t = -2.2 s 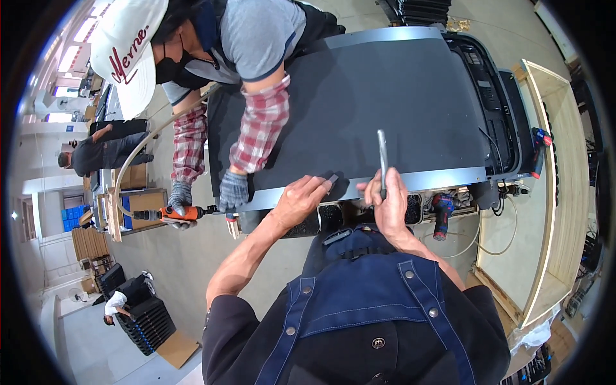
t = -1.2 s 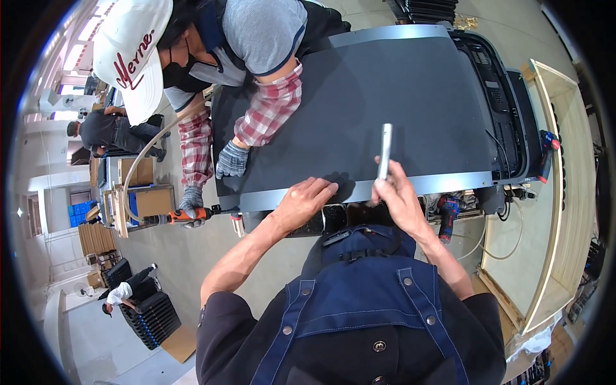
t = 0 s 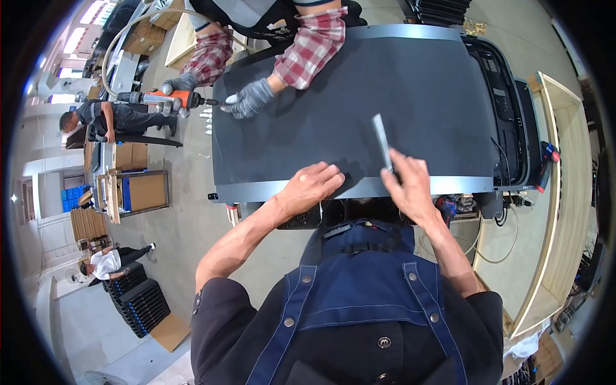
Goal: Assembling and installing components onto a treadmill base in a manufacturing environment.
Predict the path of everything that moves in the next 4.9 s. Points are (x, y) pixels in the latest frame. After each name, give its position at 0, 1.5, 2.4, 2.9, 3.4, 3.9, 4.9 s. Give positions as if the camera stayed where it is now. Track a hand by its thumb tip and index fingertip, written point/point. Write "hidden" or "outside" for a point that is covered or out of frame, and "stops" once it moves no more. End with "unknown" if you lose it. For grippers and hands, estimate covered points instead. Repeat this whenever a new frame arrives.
silver metal bar: (384, 146) (340, 166) (338, 166) (359, 138) (372, 188) (373, 210) (309, 220)
small flat metal tool: hidden (330, 181) (329, 185) (333, 195) (325, 200) (323, 189) hidden
left hand: (330, 186)/(336, 180) (331, 188)/(326, 186) (326, 189)/(324, 186) (328, 202)/(322, 203) (317, 202)/(315, 196) (321, 190)/(319, 183) (316, 194)/(320, 192)
right hand: (385, 178)/(386, 156) (352, 162)/(353, 167) (350, 143)/(352, 159) (376, 134)/(367, 149) (381, 203)/(381, 196) (371, 229)/(376, 223) (303, 231)/(314, 230)

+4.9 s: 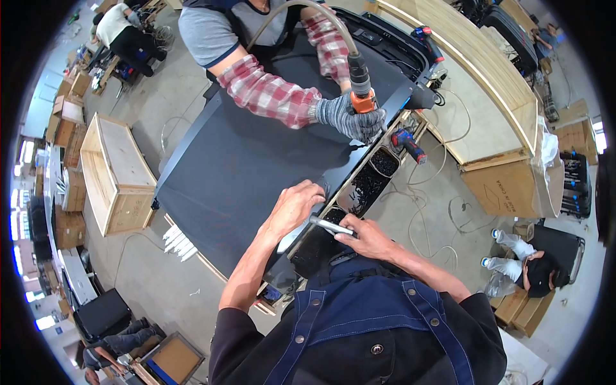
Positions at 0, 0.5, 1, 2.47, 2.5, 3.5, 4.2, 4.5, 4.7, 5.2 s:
silver metal bar: (333, 227) (332, 220) (313, 244) (324, 237) (322, 240) (302, 257) (337, 230) (359, 212) (354, 205) (318, 157)
small flat metal tool: hidden hidden hidden hidden hidden hidden (313, 197) (328, 211) (339, 217) (311, 169)
left hand: (320, 199)/(321, 195) (317, 199)/(318, 196) (318, 194)/(317, 192) (305, 198)/(310, 198) (305, 197)/(310, 197) (305, 193)/(309, 191) (298, 197)/(301, 197) (318, 211)/(321, 216) (334, 212)/(340, 217) (314, 173)/(310, 165)
right hand: (338, 238)/(344, 230) (335, 233)/(341, 224) (333, 241)/(338, 233) (332, 244)/(346, 237) (329, 247)/(343, 239) (315, 244)/(325, 238) (342, 239)/(353, 233) (351, 227)/(358, 207) (351, 220)/(353, 202) (324, 168)/(323, 160)

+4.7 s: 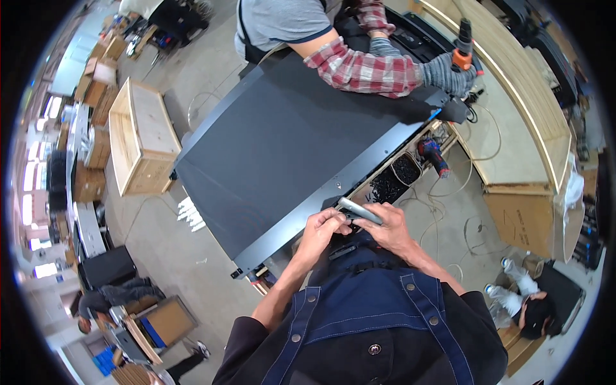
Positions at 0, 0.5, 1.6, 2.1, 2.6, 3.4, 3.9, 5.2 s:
silver metal bar: (361, 212) (334, 157) (345, 160) (335, 125) (337, 153) (400, 191) hidden (452, 193)
small flat metal tool: (345, 220) (324, 169) (330, 185) (335, 187) (332, 187) hidden hidden hidden
left hand: (340, 215)/(346, 221) (327, 173)/(324, 165) (327, 191)/(326, 182) (331, 194)/(329, 183) (325, 198)/(324, 186) (353, 232)/(358, 234) (379, 164)/(381, 165) (356, 258)/(357, 257)
right hand: (355, 226)/(361, 208) (337, 170)/(339, 161) (357, 167)/(347, 160) (352, 136)/(346, 136) (355, 150)/(342, 145) (404, 193)/(403, 191) (416, 183)/(420, 182) (452, 194)/(455, 199)

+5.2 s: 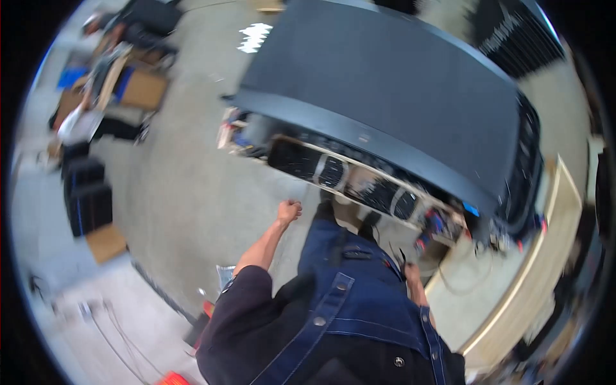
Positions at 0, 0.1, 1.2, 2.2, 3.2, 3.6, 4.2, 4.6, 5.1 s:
silver metal bar: (404, 262) (409, 257) hidden hidden (384, 230) (402, 218) (476, 163) (448, 155) (463, 122)
dark chisel-like tool with silver bolt: hidden hidden hidden hidden hidden (393, 144) (404, 137) (404, 135) (396, 132)
blue and gray work glove: (242, 141) (242, 141) (238, 144) (227, 135) stops
left hand: (299, 203)/(300, 203) (286, 194)/(286, 194) (238, 146)/(236, 144) (265, 145)/(264, 139) (374, 197)/(391, 179) (406, 150)/(425, 138) (414, 143)/(430, 123) (411, 142)/(417, 125) (405, 133)/(409, 121)
right hand: (404, 263)/(400, 268) (409, 262)/(408, 265) (382, 253)/(384, 255) (379, 254)/(381, 255) (382, 232)/(383, 240) (406, 227)/(406, 232) (488, 185)/(471, 178) (447, 171)/(441, 166) (459, 138)/(451, 132)

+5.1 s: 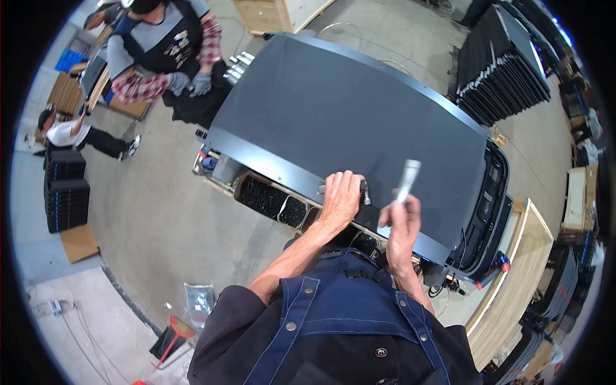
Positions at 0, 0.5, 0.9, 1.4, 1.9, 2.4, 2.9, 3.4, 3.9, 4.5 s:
silver metal bar: (405, 188) (373, 197) (381, 193) (438, 213) (429, 192) (390, 201) (454, 205) (383, 197) (423, 199) (405, 196)
dark chisel-like tool with silver bolt: (349, 189) (353, 186) (351, 187) (354, 188) (350, 188) (352, 188) (352, 189) (349, 190) (350, 189) (288, 150)
left hand: (358, 190)/(362, 180) (361, 190)/(365, 179) (359, 192)/(364, 180) (359, 193)/(364, 182) (356, 191)/(361, 180) (354, 192)/(361, 181) (355, 191)/(361, 180) (354, 190)/(358, 182) (357, 195)/(362, 185) (295, 150)/(305, 150)
right hand: (398, 203)/(393, 196) (381, 203)/(374, 209) (385, 201)/(377, 210) (411, 195)/(401, 206) (426, 196)/(418, 205) (383, 215)/(378, 216) (433, 206)/(419, 207) (407, 207)/(400, 217) (422, 205)/(412, 216) (397, 205)/(390, 214)

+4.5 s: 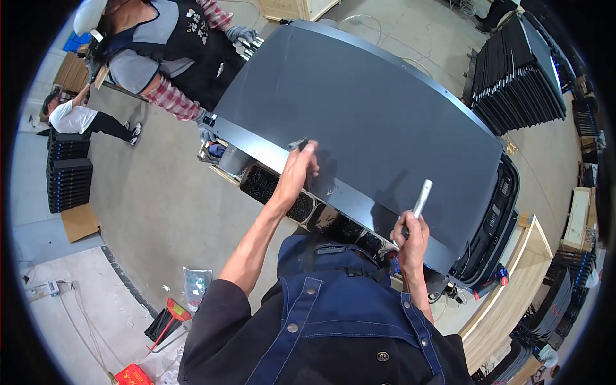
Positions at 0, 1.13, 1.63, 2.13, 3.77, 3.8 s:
silver metal bar: (419, 204) (345, 125) (391, 23) (352, 161) (394, 113) (396, 130)
dark chisel-like tool with silver bolt: (302, 146) (334, 165) (337, 165) (342, 167) (316, 151) (309, 149)
left hand: (310, 147)/(319, 147) (341, 174)/(326, 172) (344, 173)/(330, 172) (349, 167)/(335, 166) (325, 161)/(321, 164) (316, 154)/(314, 157)
right hand: (410, 213)/(402, 221) (348, 135)/(358, 139) (380, 43)/(381, 51) (365, 163)/(376, 149) (382, 136)/(391, 139) (381, 152)/(391, 153)

